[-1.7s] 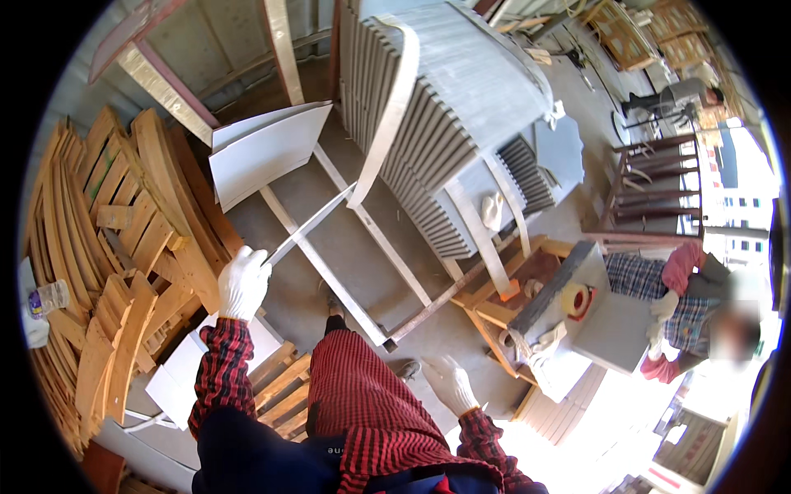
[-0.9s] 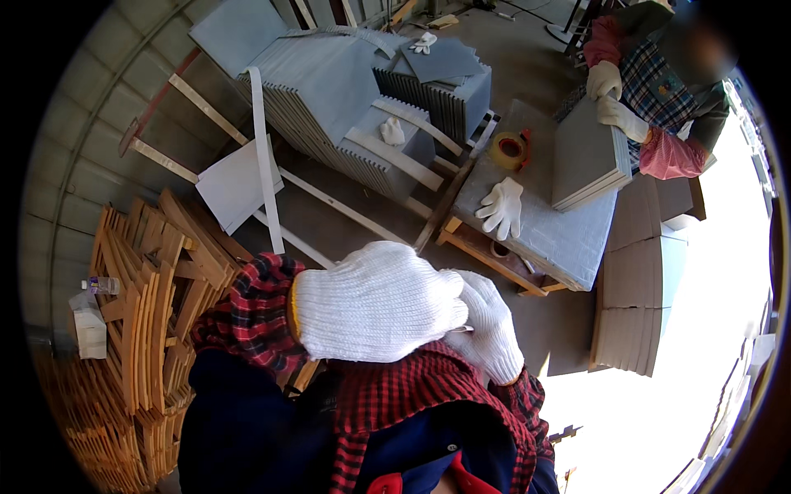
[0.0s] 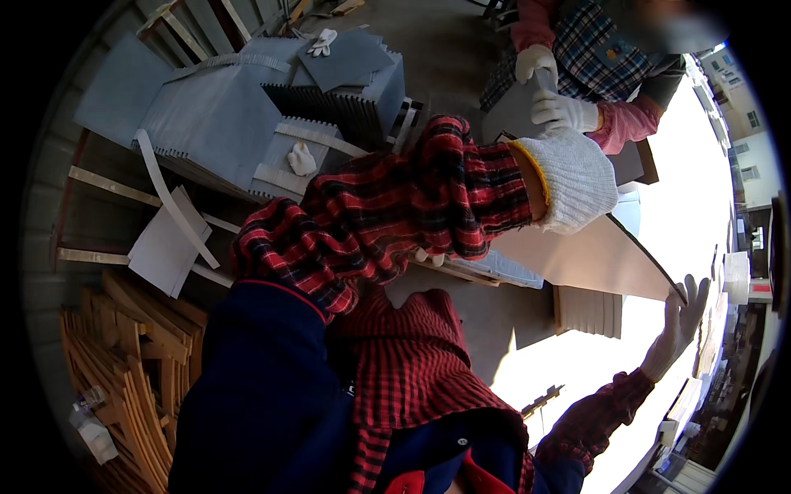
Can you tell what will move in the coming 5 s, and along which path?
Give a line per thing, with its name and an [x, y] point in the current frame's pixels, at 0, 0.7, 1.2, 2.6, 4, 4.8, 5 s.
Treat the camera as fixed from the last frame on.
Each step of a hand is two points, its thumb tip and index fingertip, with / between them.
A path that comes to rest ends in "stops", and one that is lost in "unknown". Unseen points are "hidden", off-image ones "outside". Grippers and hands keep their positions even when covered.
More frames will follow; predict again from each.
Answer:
white cardboard box: [587, 257] [559, 240] [570, 262] [563, 248] [561, 236] [535, 285] [565, 300]
left hand: [570, 209]/[570, 198] [567, 213]/[578, 207] [558, 226]/[544, 199] [561, 255]/[567, 208] [503, 245]/[509, 233] [561, 295]/[567, 296] [578, 309]/[583, 309]
right hand: [676, 292]/[702, 278] [613, 257]/[622, 241] [624, 275]/[616, 261] [613, 283]/[620, 259] [620, 263]/[623, 254] [595, 284]/[609, 255] [636, 325]/[651, 309]

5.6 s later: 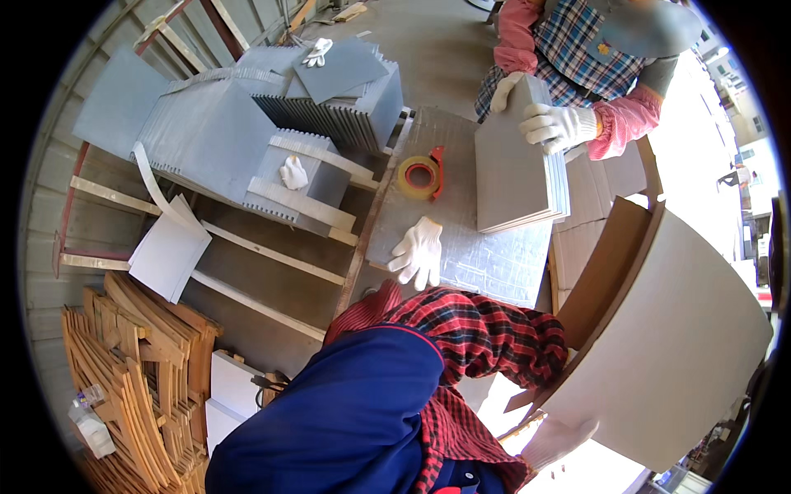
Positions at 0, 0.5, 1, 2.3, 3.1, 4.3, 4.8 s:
white cardboard box: [649, 333] [660, 289] [635, 240] [583, 121] [558, 148] [515, 157] [531, 170]
left hand: [600, 295]/[612, 282] [566, 125]/[587, 136] [572, 101]/[575, 112] [634, 34]/[628, 34] [602, 81]/[597, 84] [527, 129]/[529, 107] [545, 136]/[537, 96]
right hand: [592, 419]/[587, 403] [565, 354]/[571, 349] [546, 309]/[548, 304] [542, 214]/[549, 221] [511, 220]/[537, 224] [522, 220]/[539, 200] [560, 235]/[567, 222]

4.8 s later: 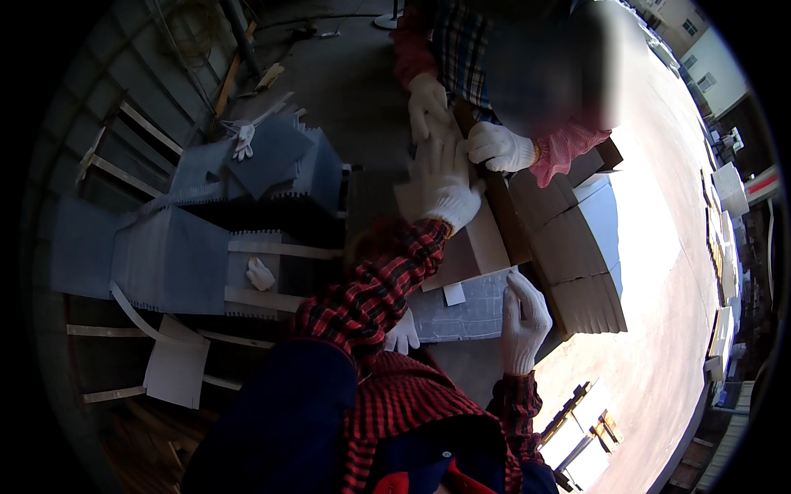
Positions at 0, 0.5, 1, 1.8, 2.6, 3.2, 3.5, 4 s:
white cardboard box: [470, 228] [459, 220] [457, 223] [451, 206] stops
red tape dispenser with tape roll: hidden [373, 251] [373, 251] [387, 250] [438, 329] [438, 311] [442, 339] [487, 259]
left hand: [478, 182]/[457, 142] [457, 177]/[449, 167] [435, 213]/[438, 205] [333, 364]/[338, 359] [392, 289]/[403, 312] [419, 264]/[436, 279] [417, 236]/[408, 261] [442, 89]/[437, 93]
right hand: [512, 291]/[516, 275] [495, 229]/[494, 203] [488, 237]/[488, 214] [389, 255]/[405, 245] [449, 338]/[453, 298] [445, 330]/[468, 293] [456, 372]/[481, 334] [492, 281]/[519, 245]

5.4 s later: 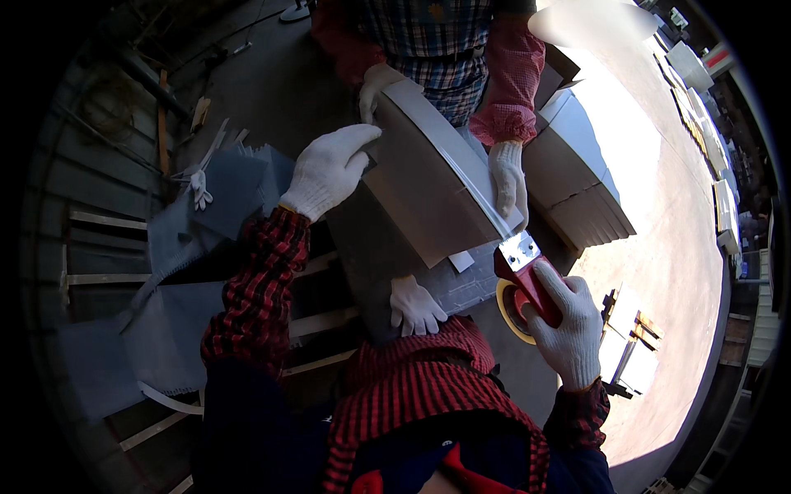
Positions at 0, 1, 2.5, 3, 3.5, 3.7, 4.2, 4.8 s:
white cardboard box: [426, 179] [436, 181] [426, 182] [458, 169] [442, 203] [418, 225] [446, 210] [485, 189]
red tape dispenser with tape roll: [525, 290] [519, 283] [415, 286] stops
stack of grey tiles: hidden hidden hidden hidden hidden [399, 234] [446, 205] [479, 181]
left hand: [365, 159]/[377, 137] [505, 239]/[512, 205] [451, 255]/[442, 258] [436, 239]/[448, 220] [456, 265]/[443, 262] [482, 291]/[462, 289] [543, 273]/[512, 272] [532, 235]/[512, 227]
right hand: [523, 306]/[540, 265] [513, 302]/[517, 273] [466, 204]/[468, 147] [519, 180]/[516, 133] [527, 195]/[510, 181] [499, 232]/[487, 234] [502, 266]/[489, 267] [526, 231]/[518, 229]

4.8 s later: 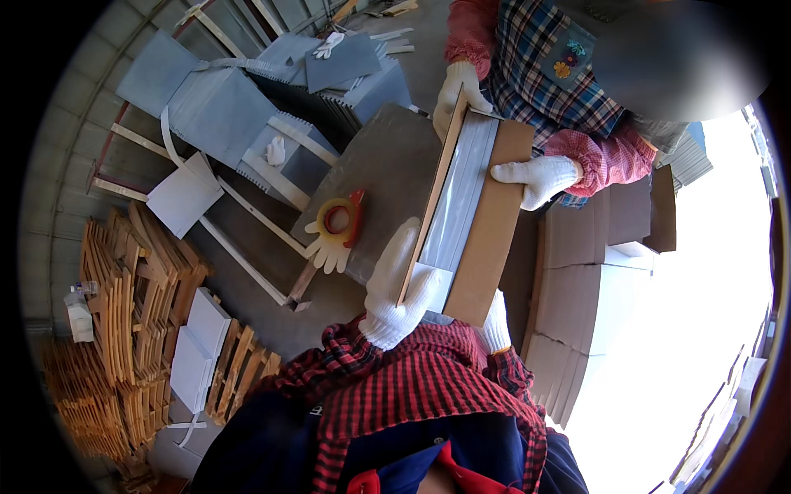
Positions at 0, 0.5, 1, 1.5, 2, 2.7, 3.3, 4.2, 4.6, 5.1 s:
white cardboard box: [470, 222] [465, 212] [464, 224] [466, 209] [454, 212] [441, 227] [449, 240] [450, 209] [445, 187] [445, 187]
red tape dispenser with tape roll: [340, 220] [340, 220] [340, 220] [340, 220] [340, 220] [340, 220] [340, 220] [336, 282] [379, 262] [367, 252]
left hand: [432, 271]/[412, 234] [438, 286]/[454, 259] [475, 195]/[472, 159] [446, 170]/[451, 165] [444, 173]/[439, 144] [461, 213]/[473, 224] [457, 234]/[488, 247] [431, 231]/[453, 231] [434, 161]/[447, 203] [421, 174]/[452, 213]
right hand: [462, 291]/[462, 284] [451, 281]/[454, 268] [473, 258]/[485, 233] [435, 260]/[464, 219] [421, 261]/[461, 230] [424, 250]/[452, 221] [338, 251]/[360, 243] [339, 298]/[391, 281] [394, 309]/[449, 299] [379, 313]/[427, 302]

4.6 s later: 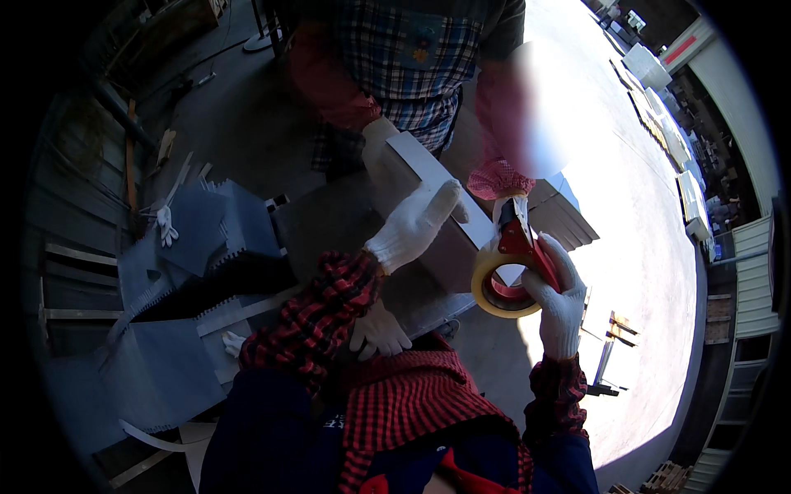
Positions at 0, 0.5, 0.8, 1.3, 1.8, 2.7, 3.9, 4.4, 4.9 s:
white cardboard box: [433, 216] [433, 216] [433, 216] [433, 216] [433, 216] [433, 216] [433, 216] [436, 225] [445, 230]
red tape dispenser with tape roll: [510, 269] [510, 270] [514, 270] [515, 269] [506, 257] [474, 218] [465, 224] [480, 231] [557, 342]
left hand: [454, 191]/[462, 210] [481, 201]/[484, 208] [490, 230]/[506, 224] [473, 212]/[486, 221] [480, 212]/[482, 204] [384, 129]/[387, 127] [363, 166]/[368, 134] [388, 191]/[434, 150] [424, 227]/[466, 191]
right hand: [530, 282]/[536, 244] [527, 295]/[547, 253] [540, 292]/[553, 248] [539, 292]/[553, 251] [522, 285]/[535, 248] [482, 243]/[493, 204] [466, 232]/[472, 204] [482, 254]/[483, 221] [549, 367]/[562, 340]

